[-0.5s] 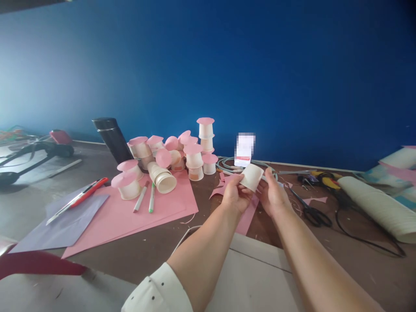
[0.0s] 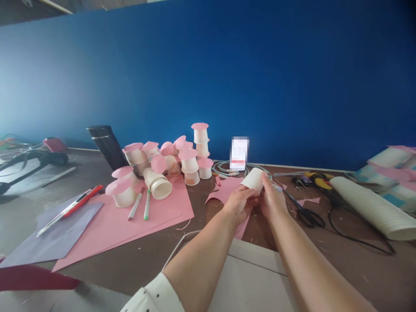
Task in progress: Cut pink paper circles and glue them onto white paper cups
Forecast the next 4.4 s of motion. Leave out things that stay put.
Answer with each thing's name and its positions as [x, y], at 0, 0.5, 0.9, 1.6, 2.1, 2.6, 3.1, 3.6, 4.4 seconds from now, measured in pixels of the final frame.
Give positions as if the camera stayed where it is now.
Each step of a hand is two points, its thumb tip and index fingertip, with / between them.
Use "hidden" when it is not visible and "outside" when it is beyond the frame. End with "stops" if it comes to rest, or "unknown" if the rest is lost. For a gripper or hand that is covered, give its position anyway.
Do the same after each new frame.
white paper cup: [254, 180] [243, 177] stops
left hand: [259, 187]/[256, 184] [244, 184]/[244, 184] stops
right hand: [261, 172]/[260, 176] [268, 172]/[268, 170] [262, 173]/[259, 170] [258, 175]/[257, 172] [258, 175]/[257, 172] [261, 174]/[259, 171] [263, 174]/[260, 173] [260, 173]/[258, 174] [266, 172]/[264, 173]

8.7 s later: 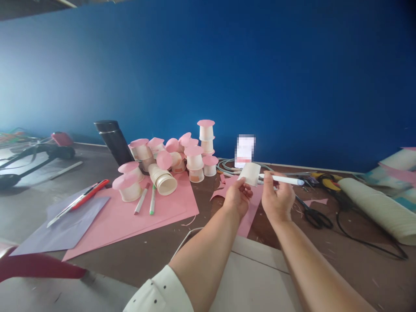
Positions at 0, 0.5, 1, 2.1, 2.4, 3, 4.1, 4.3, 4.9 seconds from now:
white paper cup: [250, 173] hidden hidden [231, 163] [229, 166] [226, 172] [221, 176] [226, 177] [250, 200]
white marker with blue end: [284, 179] [279, 179] [280, 179] [252, 193] [249, 194] [244, 203] [254, 188] [257, 187] [265, 183]
light blue marker cap: hidden hidden hidden [237, 207] [237, 207] [237, 207] [244, 185] [247, 184] [247, 180]
right hand: [267, 173]/[265, 173] [263, 175]/[261, 175] [265, 173]/[263, 173] [243, 189]/[240, 184] [241, 192]/[238, 188] [238, 209]/[232, 200] [245, 187]/[244, 181] [248, 184]/[247, 179] [252, 178]/[253, 174]

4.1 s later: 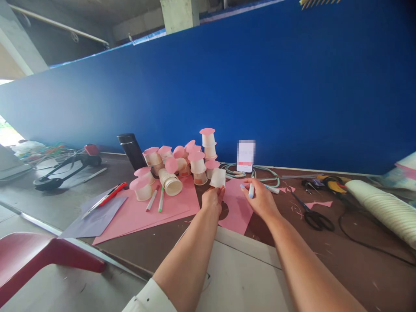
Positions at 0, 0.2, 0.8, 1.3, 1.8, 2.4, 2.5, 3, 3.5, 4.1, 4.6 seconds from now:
white paper cup: [218, 178] [223, 179] [240, 197] [240, 197] [240, 197] [240, 197] [240, 197] [240, 197] [240, 197] [233, 184] [216, 178]
white marker with blue end: [252, 189] [254, 188] [259, 185] [256, 185] [256, 182] [261, 183] [258, 184] [257, 183] [256, 183] [277, 195] [266, 195]
light blue marker cap: [242, 187] [245, 185] [244, 182] [241, 188] [240, 183] [242, 184] [242, 185] [244, 189] [247, 190] [272, 205] [268, 204]
black scissors: [315, 218] [315, 218] [315, 218] [315, 218] [315, 218] [315, 218] [315, 218] [315, 218] [315, 218] [312, 214] [309, 211]
left hand: [219, 188]/[215, 184] [218, 188]/[213, 185] [230, 182]/[233, 176] [241, 190]/[245, 181] [238, 186]/[241, 181] [238, 188]/[242, 183] [239, 189]/[244, 184] [244, 192]/[248, 190] [246, 194]/[248, 192] [237, 193]/[236, 178] [216, 186]/[213, 172]
right hand: [243, 188]/[243, 183] [245, 186]/[246, 181] [248, 179]/[250, 176] [247, 179]/[248, 175] [255, 172]/[249, 170] [272, 167]/[257, 179] [266, 169]/[252, 181] [259, 172]/[249, 180] [256, 175]/[249, 183] [280, 183]/[285, 194] [300, 196]/[307, 194]

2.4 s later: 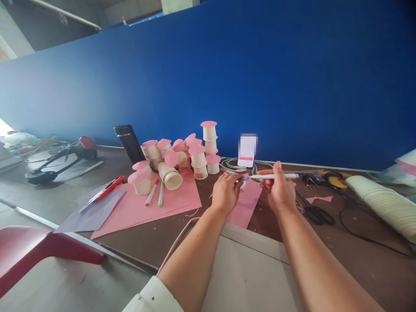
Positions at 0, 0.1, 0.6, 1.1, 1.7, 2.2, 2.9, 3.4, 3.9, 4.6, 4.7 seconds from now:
white paper cup: [244, 191] [244, 191] [244, 191] [244, 191] [236, 178] [219, 171] [209, 173] stops
white marker with blue end: [273, 177] [270, 177] [266, 177] [263, 176] [281, 188] [269, 186] stops
light blue marker cap: [245, 179] [245, 180] [247, 184] [248, 183] [273, 198] [265, 194] stops
black scissors: [317, 212] [317, 212] [317, 212] [317, 212] [313, 208] [310, 205] [317, 209] [308, 197] [270, 174] [278, 133] [278, 136]
pink paper with cutouts: [244, 203] [244, 203] [244, 203] [244, 203] [244, 203] [244, 203] [244, 203] [244, 203] [244, 203] [254, 153] [256, 154]
left hand: [240, 183]/[245, 178] [242, 183]/[246, 179] [247, 186]/[250, 184] [248, 188]/[251, 186] [239, 188]/[238, 173] [217, 181]/[215, 167] [225, 192]/[226, 191] [226, 196]/[226, 192] [228, 196]/[226, 192] [225, 185]/[227, 173] [226, 182]/[227, 172]
right hand: [277, 162]/[260, 173] [270, 164]/[255, 175] [263, 167]/[252, 175] [259, 170]/[252, 178] [282, 178]/[286, 188] [302, 191]/[308, 189] [324, 219]/[318, 214] [297, 192]/[296, 188] [265, 181]/[269, 178] [263, 146]/[271, 135] [262, 151]/[269, 141]

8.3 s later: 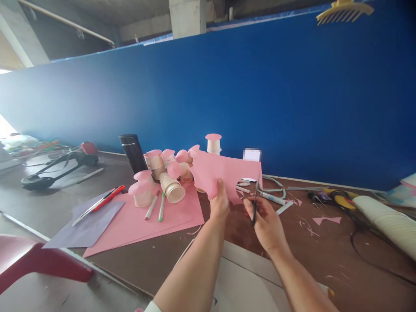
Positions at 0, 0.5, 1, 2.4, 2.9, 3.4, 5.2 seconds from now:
black scissors: [255, 203] [246, 212] [256, 202] [269, 201] [269, 201] [269, 200] [266, 200]
pink paper with cutouts: [233, 181] [223, 174] [231, 176] hidden hidden [246, 182] [245, 182]
right hand: [243, 202]/[246, 199] [236, 207]/[235, 204] [246, 200]/[244, 196] [261, 196]/[255, 200] [264, 195]/[257, 202] [262, 196]/[257, 200] [256, 197]/[253, 197]

